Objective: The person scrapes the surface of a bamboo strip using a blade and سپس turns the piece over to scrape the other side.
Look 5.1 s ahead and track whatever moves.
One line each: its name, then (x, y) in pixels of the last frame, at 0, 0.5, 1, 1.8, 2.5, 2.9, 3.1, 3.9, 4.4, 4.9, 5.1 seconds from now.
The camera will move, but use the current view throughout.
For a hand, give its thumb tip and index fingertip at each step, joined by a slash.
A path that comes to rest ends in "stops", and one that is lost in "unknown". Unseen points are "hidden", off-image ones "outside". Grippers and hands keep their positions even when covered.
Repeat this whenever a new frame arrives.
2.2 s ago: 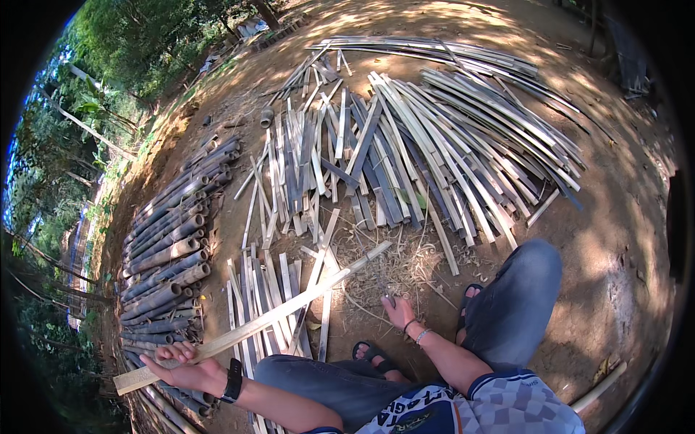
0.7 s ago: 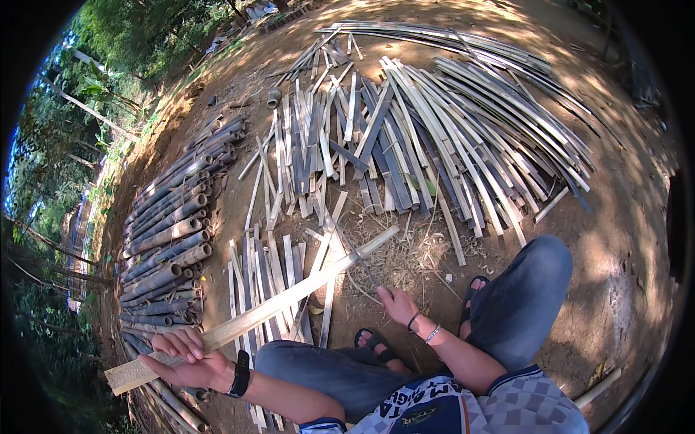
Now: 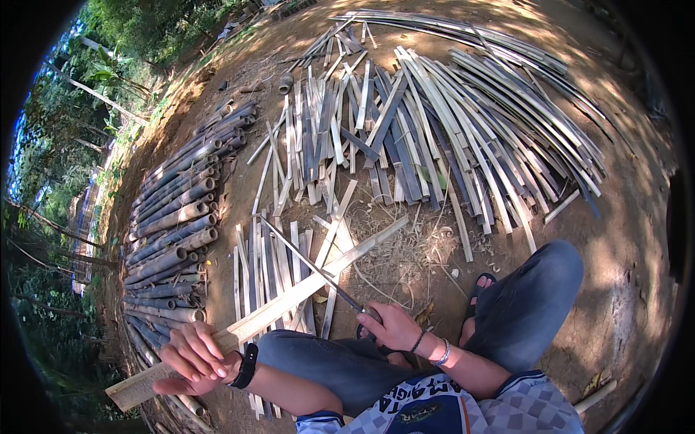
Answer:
pale flat bamboo strip: (274, 309) (280, 312) (294, 302) (290, 302) (286, 303) (283, 302) stops
long dark-handled blade: (317, 270) (341, 261) (378, 245) (360, 248) (364, 249) (356, 249) (372, 248) (354, 254) (352, 255) (352, 257) (326, 268)
left hand: (154, 386)/(193, 378) (160, 399)/(199, 386) (162, 397)/(198, 385) (154, 392)/(190, 380) (154, 392)/(190, 377) (142, 374)/(181, 365) (142, 364)/(178, 355) (139, 364)/(174, 352) stops
right hand: (361, 315)/(372, 322) (372, 304)/(378, 313) (391, 281)/(398, 294) (382, 286)/(387, 300) (379, 290)/(384, 301) (378, 291)/(383, 303) (386, 282)/(391, 297) (373, 292)/(381, 304) (370, 295)/(378, 305) (370, 296)/(377, 306) (366, 300)/(376, 307)

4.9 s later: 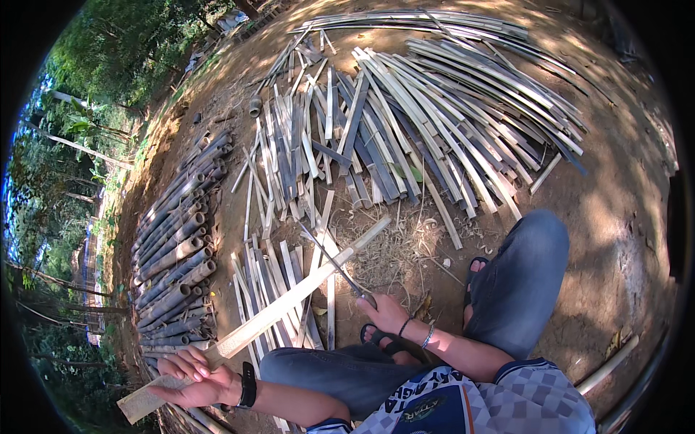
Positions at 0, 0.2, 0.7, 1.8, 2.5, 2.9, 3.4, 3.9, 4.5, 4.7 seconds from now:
long dark-handled blade: (336, 266) (313, 280) (311, 282) (366, 246) (344, 260) (347, 255) (375, 250) (366, 249) (376, 248) (352, 254)
left hand: (149, 388)/(177, 375) (149, 390)/(178, 377) (149, 388)/(178, 376) (149, 391)/(181, 377) (149, 389)/(181, 376) (149, 386)/(179, 373) (150, 386)/(179, 374) (154, 400)/(186, 386) stops
right hand: (359, 300)/(370, 308) (356, 305)/(369, 310) (354, 311)/(366, 316) (376, 279)/(386, 291) (372, 290)/(383, 297) (374, 286)/(385, 296) (380, 275)/(388, 287) (378, 277)/(388, 295) (383, 271)/(392, 288) (374, 284)/(385, 294)

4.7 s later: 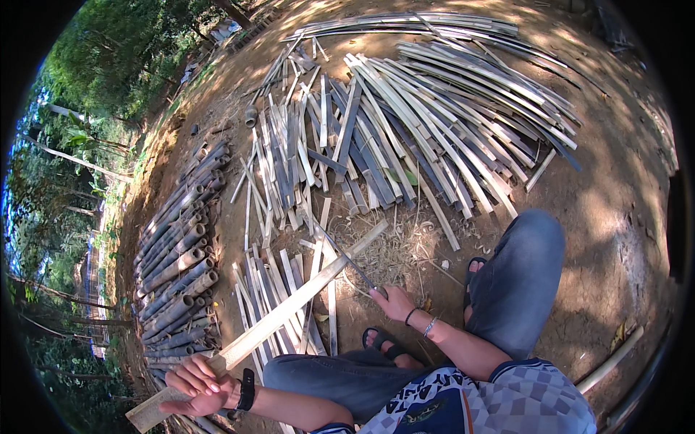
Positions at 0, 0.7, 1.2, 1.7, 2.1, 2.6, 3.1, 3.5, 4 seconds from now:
long dark-handled blade: (350, 261) (367, 260) (353, 258) (355, 257) (373, 255) (341, 268) (377, 255) (371, 255) (350, 265)
left hand: (159, 407)/(190, 394) (156, 403)/(187, 390) (156, 401)/(186, 390) (156, 401)/(188, 389) (152, 390)/(178, 377) (152, 387)/(176, 376) stops

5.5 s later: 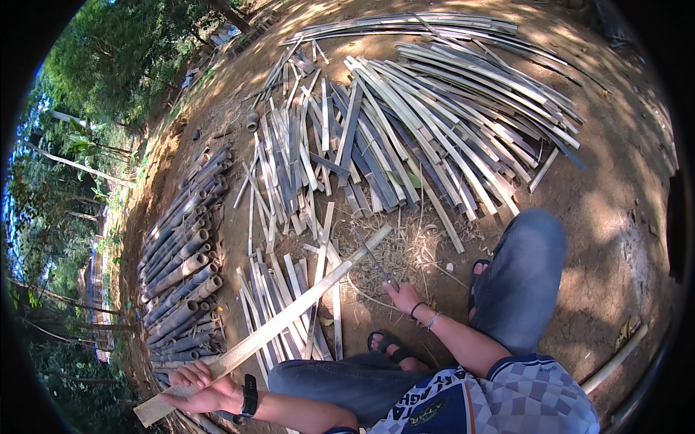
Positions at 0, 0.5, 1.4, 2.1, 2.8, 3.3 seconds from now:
pale flat bamboo strip: (275, 325) (276, 322) (275, 326) (273, 328) (319, 357) (335, 362)
long dark-handled blade: (375, 259) (357, 264) (385, 260) (351, 270) (353, 315) (361, 323)
left hand: (158, 396)/(182, 384) (158, 392)/(181, 382) (158, 394)/(182, 383) (160, 399)/(186, 387) outside outside
right hand: (381, 287)/(393, 299) (380, 287)/(389, 298) (388, 284)/(400, 295) (373, 300)/(385, 309) (381, 344)/(391, 344) (387, 344)/(399, 338)

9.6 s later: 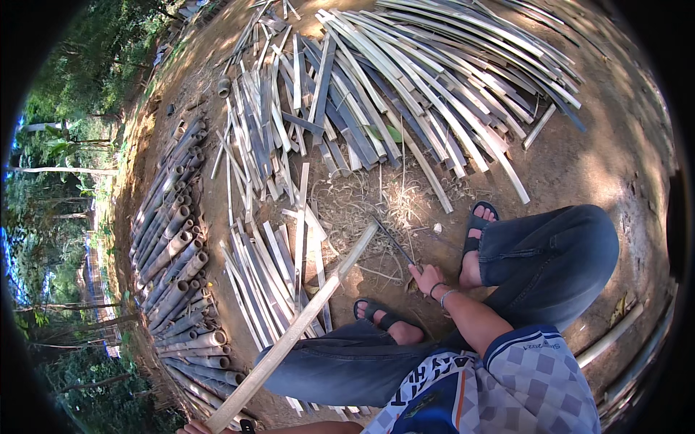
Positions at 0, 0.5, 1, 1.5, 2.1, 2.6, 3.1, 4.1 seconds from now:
pale flat bamboo strip: (299, 327) (299, 336) (305, 335) stops
long dark-handled blade: (396, 244) (329, 280) (356, 261) (365, 250) (358, 250) (371, 245) (359, 249) (377, 246)
right hand: (408, 269)/(419, 275) (366, 297)/(380, 300) (379, 280)/(395, 289) (381, 272)/(396, 283) (382, 275)/(398, 282) (386, 273)/(400, 281) (386, 274)/(400, 279) (388, 267)/(400, 277)

